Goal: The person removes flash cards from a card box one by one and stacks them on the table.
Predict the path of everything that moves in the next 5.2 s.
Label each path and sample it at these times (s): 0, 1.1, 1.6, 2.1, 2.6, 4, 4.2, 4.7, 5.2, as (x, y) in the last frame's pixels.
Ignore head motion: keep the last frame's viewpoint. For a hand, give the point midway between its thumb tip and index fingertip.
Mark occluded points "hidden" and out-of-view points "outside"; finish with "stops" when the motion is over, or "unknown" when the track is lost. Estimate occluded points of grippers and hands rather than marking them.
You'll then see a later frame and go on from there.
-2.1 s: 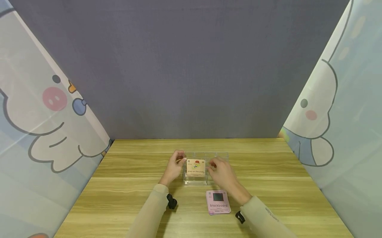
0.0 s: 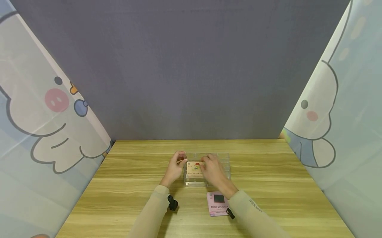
pale orange illustrated flash card: (196, 169) (196, 168) (196, 165) (197, 165) (199, 165) (204, 168) (204, 169) (207, 171) (210, 173)
right hand: (200, 167) (199, 166) (200, 164) (199, 162) (201, 161) (207, 163) (208, 164) (211, 166) (214, 169)

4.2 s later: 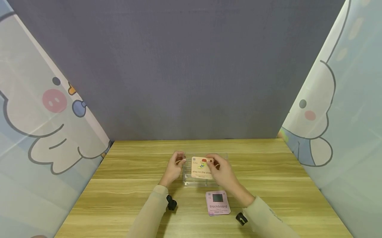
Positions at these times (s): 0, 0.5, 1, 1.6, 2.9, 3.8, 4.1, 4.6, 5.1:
pale orange illustrated flash card: (202, 168) (206, 170) (208, 173) (213, 175) (217, 182) (217, 186) (218, 187) (217, 192) (218, 195)
right hand: (206, 163) (209, 166) (212, 168) (217, 171) (221, 178) (221, 181) (221, 183) (220, 187) (220, 190)

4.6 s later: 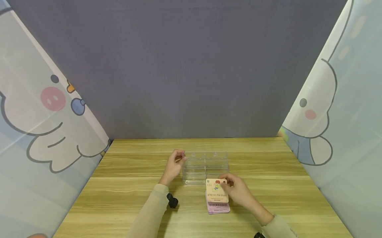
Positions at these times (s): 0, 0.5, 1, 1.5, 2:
pale orange illustrated flash card: (217, 190) (217, 194) (217, 197) (217, 199) (217, 200)
right hand: (220, 186) (220, 189) (219, 192) (220, 195) (221, 198)

